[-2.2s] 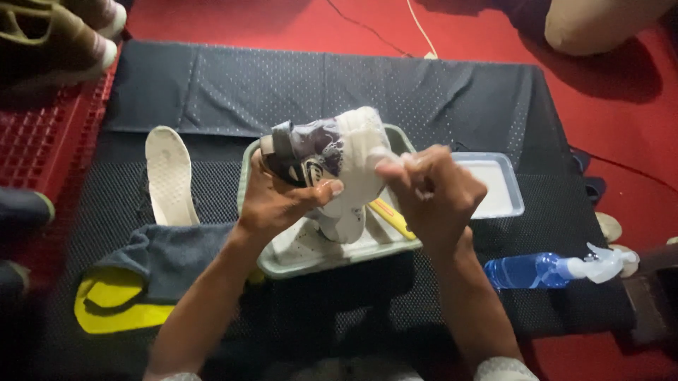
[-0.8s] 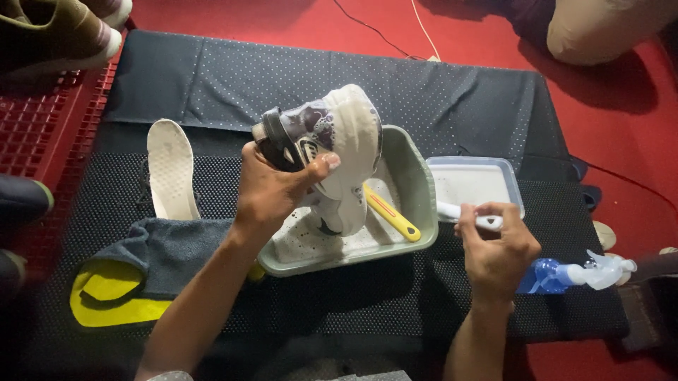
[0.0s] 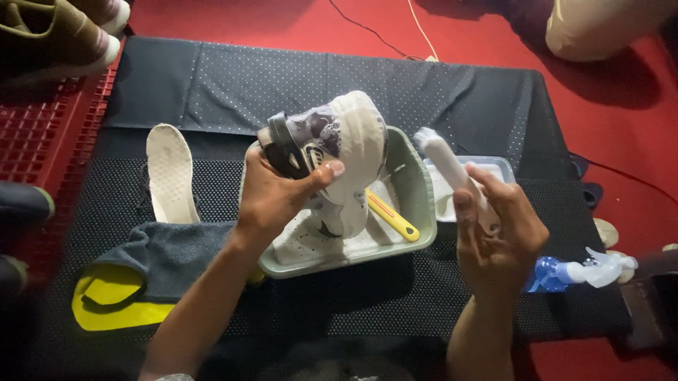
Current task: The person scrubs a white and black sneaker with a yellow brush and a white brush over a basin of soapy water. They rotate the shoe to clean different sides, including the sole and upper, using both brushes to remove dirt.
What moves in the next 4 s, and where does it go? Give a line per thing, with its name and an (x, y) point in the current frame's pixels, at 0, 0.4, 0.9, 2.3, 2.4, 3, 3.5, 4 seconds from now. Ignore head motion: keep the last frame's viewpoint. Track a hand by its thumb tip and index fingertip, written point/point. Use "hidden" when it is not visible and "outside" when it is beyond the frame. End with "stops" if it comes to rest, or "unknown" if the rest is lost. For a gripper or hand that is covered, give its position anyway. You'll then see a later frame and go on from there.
white and black sneaker: (334, 157) (332, 159) (335, 156) (303, 148) (303, 146) (301, 144) (299, 154) (310, 167)
white brush: (453, 175) (393, 182) (388, 202) (369, 235) (370, 230) (368, 207) (439, 206) (405, 228)
left hand: (341, 165)/(326, 128) (343, 168)/(329, 127) (345, 170)/(326, 151) (307, 135)/(296, 129) (301, 134)/(290, 129) (306, 130)/(289, 127) (294, 131)/(279, 135) (292, 144)/(288, 143)
right hand: (462, 191)/(469, 170) (409, 205)/(413, 181) (401, 212)/(399, 206) (377, 238)/(404, 240) (378, 235)/(406, 238) (376, 215)/(404, 223) (447, 223)/(428, 224) (406, 245)/(414, 229)

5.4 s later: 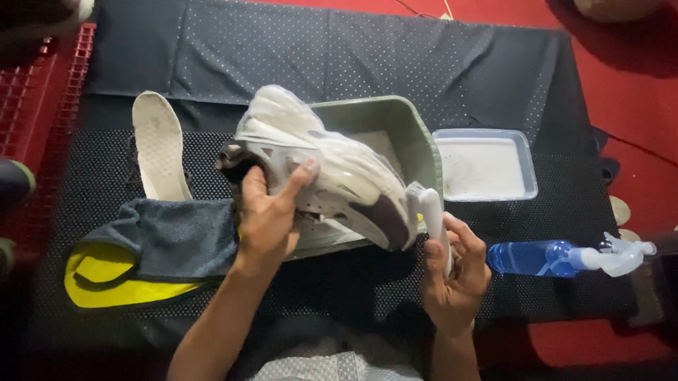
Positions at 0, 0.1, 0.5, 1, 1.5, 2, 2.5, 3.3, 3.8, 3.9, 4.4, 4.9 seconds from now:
white and black sneaker: (323, 171) (329, 180) (332, 180) (331, 187) (333, 184) (287, 160) (309, 169) (309, 137) (248, 145) (223, 131) (204, 83) (255, 99)
white brush: (434, 222) (434, 220) (436, 209) (392, 179) (411, 189) (421, 214) (410, 196) (453, 202) (396, 206) (396, 205) (384, 204) (387, 179)
left hand: (308, 162)/(288, 153) (319, 169)/(307, 154) (325, 174)/(300, 162) (329, 176)/(302, 170) (340, 183)/(305, 170) (325, 202)/(302, 177) (316, 201)/(323, 184) (301, 213)/(257, 177) (303, 174)/(312, 208) (304, 190)/(305, 183) (277, 203)/(291, 155) (304, 160)/(266, 134)
right hand: (431, 245)/(446, 222) (429, 245)/(444, 221) (438, 229)/(447, 204) (387, 185)/(396, 178) (425, 205)/(431, 200) (422, 220)/(432, 212) (364, 238)/(402, 187) (388, 208)/(411, 188) (408, 235)/(401, 192) (411, 232)/(405, 196) (388, 233)/(401, 197) (393, 214)/(395, 165)

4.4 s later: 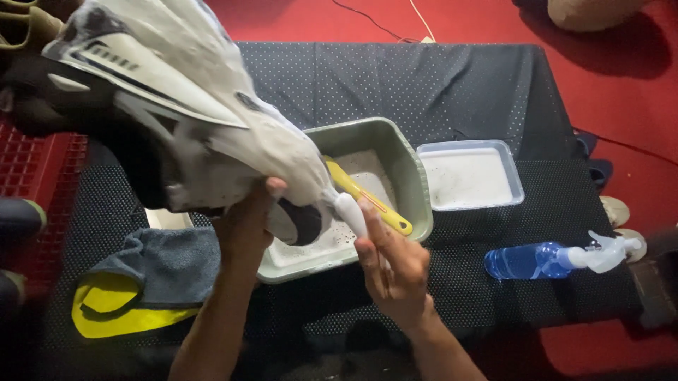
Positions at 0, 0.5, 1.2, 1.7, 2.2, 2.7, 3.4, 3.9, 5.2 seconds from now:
white and black sneaker: (191, 119) (235, 130) (207, 129) (197, 139) (201, 133) (215, 130) (228, 131) (232, 133) (199, 127)
white brush: (354, 217) (353, 194) (351, 212) (340, 198) (342, 209) (343, 222) (351, 226) (339, 213) (323, 206)
left hand: (265, 225)/(275, 178) (283, 182)/(248, 160) (289, 191)/(253, 173) (278, 184)/(274, 194) (273, 189)/(227, 180) (282, 185)/(249, 165) (292, 196)/(239, 158) (291, 196)/(250, 165) (265, 193)/(258, 195)
right hand: (360, 244)/(369, 209) (360, 226)/(360, 181) (358, 241)/(365, 206) (350, 231)/(357, 189) (351, 241)/(356, 201) (351, 254)/(356, 218) (358, 256)/(364, 220) (348, 243)/(355, 205) (339, 236)/(341, 199)

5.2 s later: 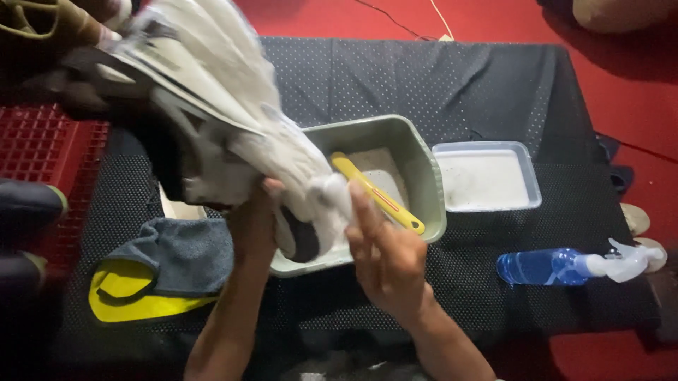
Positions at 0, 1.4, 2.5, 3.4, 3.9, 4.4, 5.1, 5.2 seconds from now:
white and black sneaker: (217, 119) (208, 102) (250, 116) (250, 118) (231, 114) (202, 110) (266, 124) (284, 131)
white brush: (339, 201) (335, 235) (350, 175) (351, 179) (345, 207) (333, 228) (359, 215) (363, 195)
left hand: (279, 187)/(271, 188) (260, 147)/(232, 131) (304, 167)/(272, 147) (299, 177)/(256, 140) (283, 173)/(250, 158) (245, 156)/(225, 138) (307, 181)/(271, 150) (314, 190)/(285, 159)
right hand: (354, 232)/(358, 194) (343, 263)/(349, 227) (354, 238)/(360, 201) (361, 213)/(369, 169) (353, 239)/(362, 201) (345, 261)/(352, 225) (367, 248)/(375, 210) (370, 232)/(376, 192)

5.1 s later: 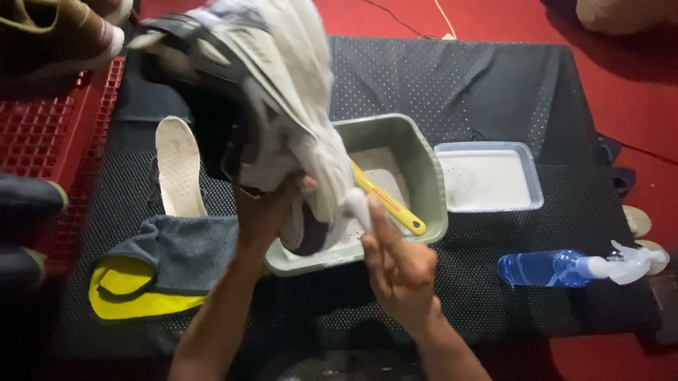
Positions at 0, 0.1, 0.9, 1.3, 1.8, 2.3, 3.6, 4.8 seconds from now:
white and black sneaker: (270, 122) (287, 129) (242, 111) (265, 115) (303, 119) (296, 119) (277, 99) (275, 115)
white brush: (360, 212) (365, 192) (338, 238) (342, 224) (371, 176) (376, 187) (359, 209) (353, 216)
left hand: (309, 178)/(274, 147) (316, 187)/(288, 156) (279, 163)/(248, 141) (293, 170)/(278, 157) (279, 170)/(281, 158) (283, 161)/(282, 151) (303, 155)/(295, 144) (313, 137)/(301, 130)
right hand: (368, 244)/(376, 207) (372, 228)/(378, 188) (348, 269)/(355, 235) (357, 258)/(365, 224) (403, 196)/(394, 202) (410, 198)/(410, 213) (381, 222)/(395, 230) (382, 218)/(396, 235)

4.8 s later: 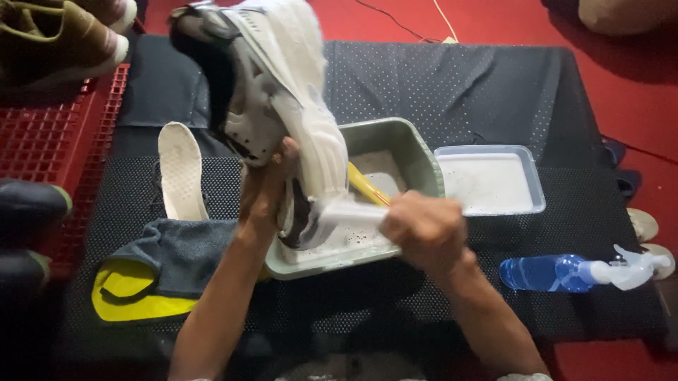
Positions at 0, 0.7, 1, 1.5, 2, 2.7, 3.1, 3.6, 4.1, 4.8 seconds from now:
white and black sneaker: (278, 114) (306, 140) (309, 150) (319, 156) (332, 172) (322, 159) (319, 160) (315, 153) (299, 131) (301, 150)
white brush: (356, 215) (365, 199) (371, 187) (359, 228) (413, 159) (399, 152) (375, 175) (325, 249) (388, 178) (371, 202)
left hand: (316, 136)/(303, 129) (318, 177)/(310, 166) (307, 180)/(306, 173) (321, 199)/(305, 162) (326, 215)/(331, 167) (331, 210)/(328, 170) (323, 175)/(317, 197) (305, 166)/(307, 194) (289, 159)/(292, 182) (278, 147)/(253, 119)
right hand: (386, 216)/(400, 233) (399, 194)/(403, 215) (409, 186)/(415, 208) (392, 220)/(393, 223) (446, 169)/(448, 173) (429, 168)/(435, 171) (405, 181)/(407, 196) (351, 238)/(364, 244) (411, 190)/(422, 208) (398, 205)/(407, 214)

